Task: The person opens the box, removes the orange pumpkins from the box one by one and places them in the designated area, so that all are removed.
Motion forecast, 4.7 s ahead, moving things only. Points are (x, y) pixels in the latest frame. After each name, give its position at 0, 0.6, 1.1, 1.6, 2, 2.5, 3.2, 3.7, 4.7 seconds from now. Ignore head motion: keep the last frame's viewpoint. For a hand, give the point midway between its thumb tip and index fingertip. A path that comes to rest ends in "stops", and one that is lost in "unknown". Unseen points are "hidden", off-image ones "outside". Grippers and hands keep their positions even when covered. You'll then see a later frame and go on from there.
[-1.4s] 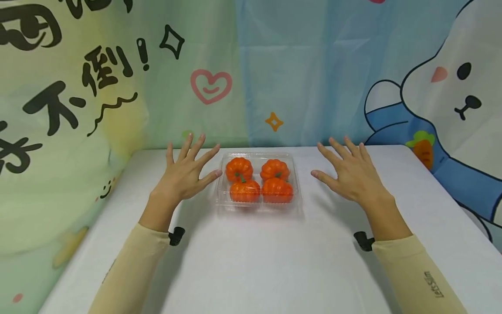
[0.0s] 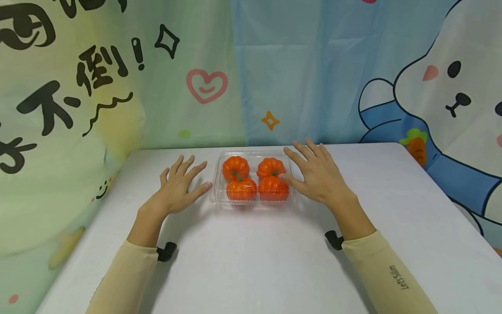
left hand: (216, 173) (216, 179) (214, 184) (215, 189) (215, 187) (217, 189) (217, 191) (218, 196) (217, 200)
right hand: (288, 163) (275, 166) (260, 171) (248, 180) (240, 180) (235, 186) (231, 202) (230, 203) (228, 199)

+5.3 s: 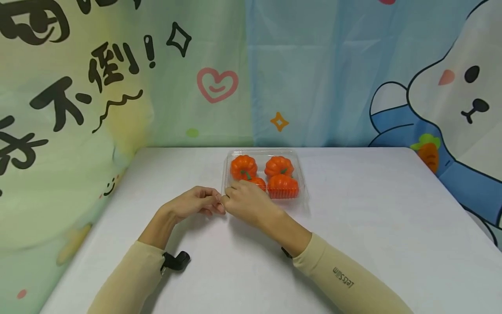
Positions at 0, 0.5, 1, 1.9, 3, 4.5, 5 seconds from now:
right hand: (238, 198) (238, 197) (239, 196) (242, 193) (248, 181) (295, 186) (297, 186)

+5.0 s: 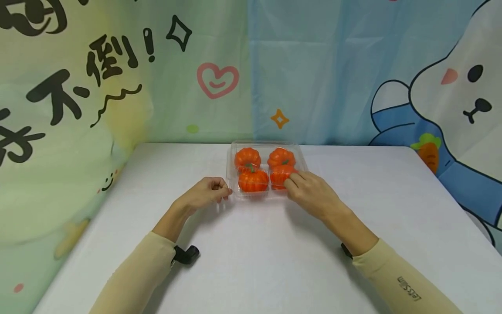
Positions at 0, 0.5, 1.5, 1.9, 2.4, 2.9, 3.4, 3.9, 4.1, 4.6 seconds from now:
clear plastic clamshell box: (267, 171) (270, 171) (272, 177) (273, 180) (272, 180) (271, 180) (270, 183) (267, 187) stops
left hand: (235, 193) (236, 193) (233, 200) (232, 203) (233, 205) (232, 208) (229, 212) (227, 218) (225, 219) (222, 219)
right hand: (296, 184) (300, 182) (327, 138) (327, 129) (320, 127) (312, 138) (310, 149) (305, 155) (303, 156) (301, 162)

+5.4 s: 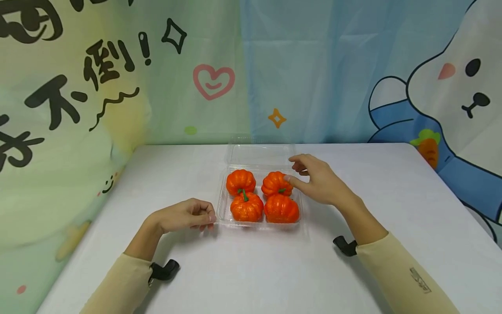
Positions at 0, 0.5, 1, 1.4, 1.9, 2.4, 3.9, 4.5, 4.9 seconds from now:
small orange pumpkin: (282, 209) (282, 209) (282, 209) (282, 209) (279, 210) (278, 210) (299, 179) (319, 174) (329, 175)
right hand: (293, 170) (287, 187) (285, 196) (284, 203) (279, 206) (280, 206) (310, 177) (329, 175) (339, 175)

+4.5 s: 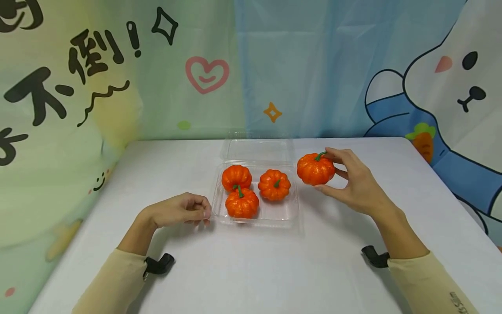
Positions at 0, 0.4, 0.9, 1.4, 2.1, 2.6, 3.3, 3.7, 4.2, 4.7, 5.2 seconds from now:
small orange pumpkin: (315, 169) (326, 170) (331, 174) (331, 180) (325, 182) stops
right hand: (325, 170) (335, 170) (340, 173) (339, 179) (335, 182) (333, 177) (318, 174) (306, 176) (295, 179) (286, 184) (282, 188)

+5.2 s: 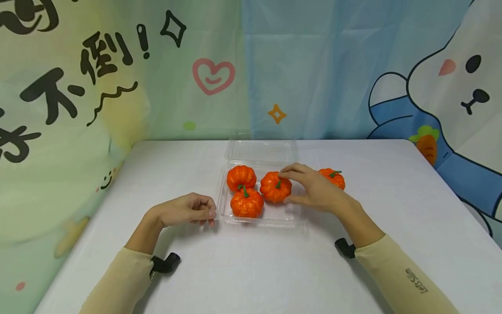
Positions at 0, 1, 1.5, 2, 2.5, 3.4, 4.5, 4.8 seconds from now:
small orange pumpkin: (275, 188) (273, 187) (273, 186) (276, 182) (289, 171) (324, 163) (357, 168) (365, 170)
right hand: (286, 188) (280, 188) (282, 187) (285, 184) (299, 175) (334, 169) (366, 172) (374, 175)

